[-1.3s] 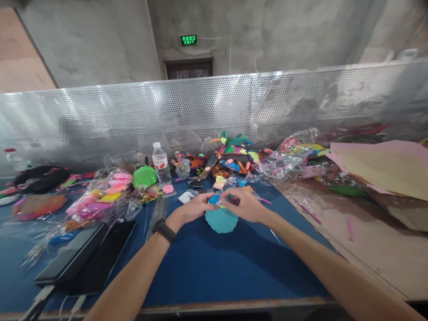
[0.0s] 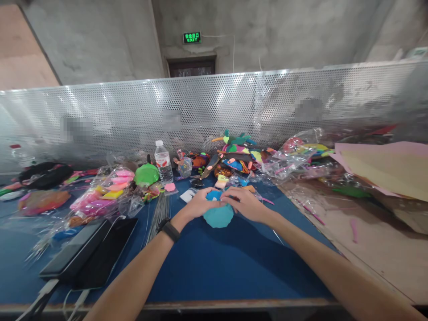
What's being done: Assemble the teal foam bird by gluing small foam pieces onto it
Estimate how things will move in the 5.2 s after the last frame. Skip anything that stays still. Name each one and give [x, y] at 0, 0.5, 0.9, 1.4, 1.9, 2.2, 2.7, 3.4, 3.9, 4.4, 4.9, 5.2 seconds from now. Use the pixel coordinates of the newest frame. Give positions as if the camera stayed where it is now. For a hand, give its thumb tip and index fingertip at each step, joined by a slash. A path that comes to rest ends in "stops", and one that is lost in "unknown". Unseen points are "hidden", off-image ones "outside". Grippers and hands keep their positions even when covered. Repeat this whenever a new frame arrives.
left hand: [225, 204]/[223, 195] [225, 201]/[223, 195] [223, 199]/[222, 192] [220, 195]/[222, 192] [220, 195]/[221, 190] [223, 196]/[223, 191] [221, 195]/[222, 191] [220, 197]/[221, 191] [218, 201]/[224, 192] [222, 197]/[224, 193] stops
right hand: [224, 198]/[223, 204] [225, 197]/[222, 201] [225, 195]/[223, 197] [225, 195]/[223, 198] [227, 200]/[225, 200] [225, 199]/[222, 198] [227, 193]/[227, 197] [227, 194]/[223, 193] [225, 198]/[221, 197] [227, 198]/[216, 197] [234, 189]/[226, 187] [228, 192]/[227, 199]

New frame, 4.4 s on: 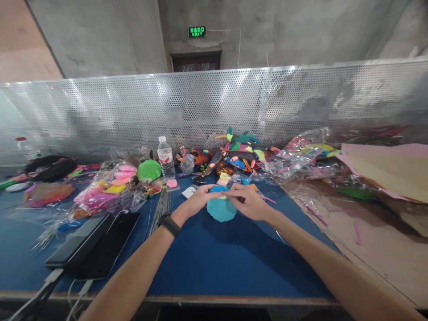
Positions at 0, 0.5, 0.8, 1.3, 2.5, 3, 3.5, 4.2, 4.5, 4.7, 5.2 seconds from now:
teal foam bird: [221, 205] [220, 205] [222, 205] [223, 206] [223, 208] [223, 210] [223, 213] stops
left hand: [224, 195]/[227, 191] [226, 193]/[224, 190] [224, 193]/[227, 189] [225, 199]/[227, 194] [226, 198]/[228, 196] [227, 196]/[227, 198] [226, 199]/[228, 199] [226, 201]/[228, 194] [226, 197]/[228, 195] [226, 201]/[230, 196] [228, 203]/[229, 197]
right hand: [229, 196]/[219, 194] [237, 187]/[228, 185] [231, 190]/[229, 196] [226, 194]/[231, 203] [227, 196]/[234, 204] [228, 196]/[238, 204] stops

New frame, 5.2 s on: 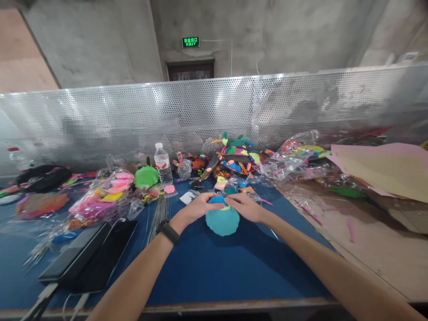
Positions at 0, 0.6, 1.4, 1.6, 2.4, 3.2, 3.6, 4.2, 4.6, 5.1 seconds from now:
right hand: [225, 199]/[237, 208] [224, 200]/[236, 209] [224, 200]/[236, 210] [224, 200]/[236, 210] [225, 200]/[237, 209] [230, 192]/[232, 197] [232, 185]/[233, 187] [227, 195]/[226, 198] [226, 196]/[223, 195] [221, 199]/[219, 202]

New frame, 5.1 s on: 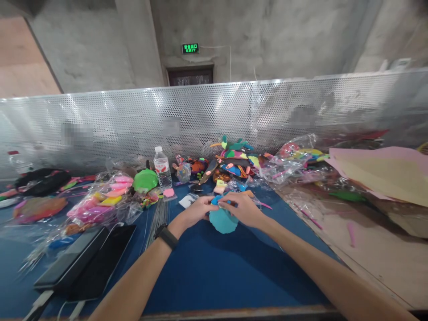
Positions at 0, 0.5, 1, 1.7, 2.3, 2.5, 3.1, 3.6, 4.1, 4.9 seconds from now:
right hand: [221, 203]/[218, 206] [221, 210]/[217, 213] [222, 209]/[220, 211] [222, 205]/[223, 207] [224, 202]/[226, 205] [228, 195]/[233, 207] [230, 193]/[223, 193] [231, 200]/[224, 202] [228, 201]/[223, 205] [229, 200]/[224, 206]

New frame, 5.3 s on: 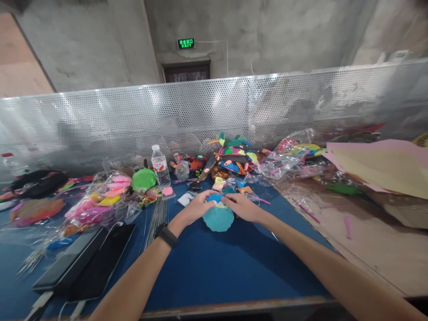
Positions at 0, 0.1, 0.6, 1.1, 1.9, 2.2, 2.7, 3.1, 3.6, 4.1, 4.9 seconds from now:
left hand: [217, 205]/[221, 196] [218, 204]/[221, 195] [217, 201]/[221, 193] [220, 203]/[222, 196] [220, 202]/[221, 197] [219, 202]/[221, 198] [222, 206]/[222, 200] [220, 206]/[223, 204] [220, 205]/[223, 205] [221, 206]/[223, 206] [218, 197]/[220, 201]

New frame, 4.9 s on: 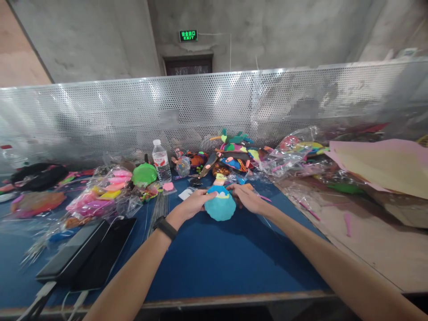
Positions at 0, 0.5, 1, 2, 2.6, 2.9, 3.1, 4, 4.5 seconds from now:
left hand: [219, 193]/[221, 197] [215, 188]/[220, 192] [214, 188]/[220, 193] [211, 187]/[213, 190] [217, 189]/[219, 190] [219, 193]/[222, 193] [221, 195]/[223, 194] [219, 192]/[222, 198] [218, 190]/[221, 198]

